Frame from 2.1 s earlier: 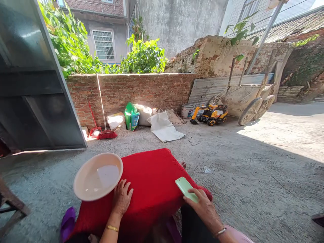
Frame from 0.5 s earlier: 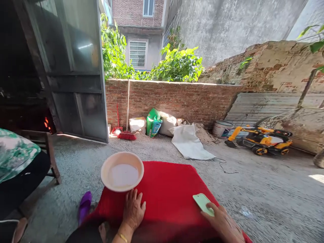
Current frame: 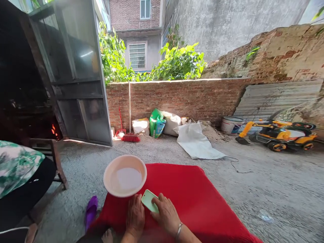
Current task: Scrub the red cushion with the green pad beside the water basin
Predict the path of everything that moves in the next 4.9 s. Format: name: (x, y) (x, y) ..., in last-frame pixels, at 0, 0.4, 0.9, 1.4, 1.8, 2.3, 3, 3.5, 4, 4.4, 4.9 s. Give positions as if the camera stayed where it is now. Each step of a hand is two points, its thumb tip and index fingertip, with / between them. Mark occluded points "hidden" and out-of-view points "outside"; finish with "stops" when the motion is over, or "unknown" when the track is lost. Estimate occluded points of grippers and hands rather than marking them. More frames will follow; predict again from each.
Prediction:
light green scrubbing pad: (150, 201) (200, 198) (153, 194) (160, 204) (188, 203) (172, 200) (184, 198) (160, 194) (166, 190) (231, 206) (183, 203)
left hand: (138, 205)/(141, 196) (137, 206)/(139, 197) (137, 205)/(138, 197) (136, 204)/(138, 196) (137, 203)/(138, 196) (136, 204)/(137, 195) (134, 203)/(136, 197) (135, 201)/(137, 196) (135, 201)/(138, 196) (134, 202)/(136, 197) (134, 203)/(135, 198)
right hand: (155, 212)/(152, 206) (199, 203)/(201, 201) (157, 203)/(155, 198) (163, 214)/(161, 208) (191, 211)/(189, 208) (174, 208)/(173, 203) (185, 205)/(184, 202) (160, 200)/(161, 196) (165, 195)/(167, 193) (225, 205)/(230, 208) (185, 214)/(183, 207)

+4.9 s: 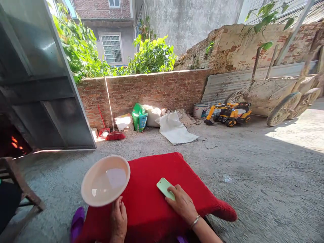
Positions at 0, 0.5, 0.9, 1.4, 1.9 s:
light green scrubbing pad: (167, 189) (174, 196) (211, 196) (153, 218) (179, 211)
right hand: (168, 198)/(167, 192) (177, 205)/(173, 198) (211, 201)/(211, 197) (159, 234)/(154, 222) (183, 224)/(179, 214)

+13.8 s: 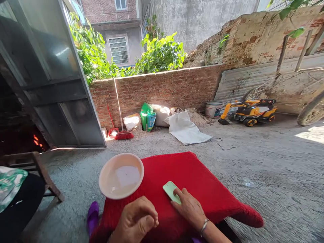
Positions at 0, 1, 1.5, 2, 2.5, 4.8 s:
light green scrubbing pad: (173, 192) (179, 204) (219, 199) (238, 203) (236, 201) hidden
left hand: (151, 207)/(155, 212) (144, 201)/(143, 193) (142, 200)/(141, 194) (139, 200)/(140, 196) (138, 199)/(138, 195) unknown
right hand: (174, 201)/(172, 196) (185, 214)/(182, 206) (220, 208)/(219, 204) (237, 209)/(236, 207) (237, 209)/(236, 205) unknown

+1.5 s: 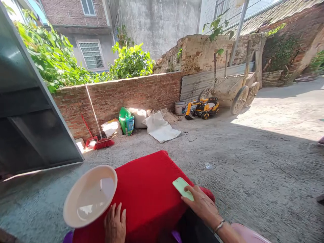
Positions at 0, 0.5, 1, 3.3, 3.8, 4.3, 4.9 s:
light green scrubbing pad: (183, 188) (196, 187) (195, 186) hidden hidden (169, 176) (177, 170)
right hand: (184, 196)/(184, 193) (195, 193)/(195, 191) (195, 192)/(195, 190) unknown

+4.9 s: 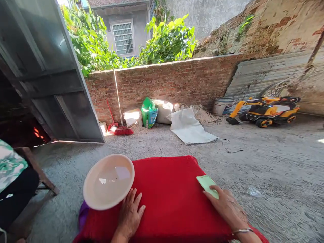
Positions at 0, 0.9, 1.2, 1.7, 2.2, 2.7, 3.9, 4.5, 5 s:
light green scrubbing pad: (208, 186) (191, 174) (143, 169) (192, 165) (142, 163) (207, 163) (218, 181) (153, 184) (227, 192)
right hand: (203, 189)/(204, 187) (188, 176)/(190, 175) (144, 176)/(144, 171) (188, 165)/(191, 166) (142, 170)/(143, 165) (201, 162)/(207, 164) (213, 181)/(215, 183) (154, 193)/(154, 189) (223, 193)/(223, 194)

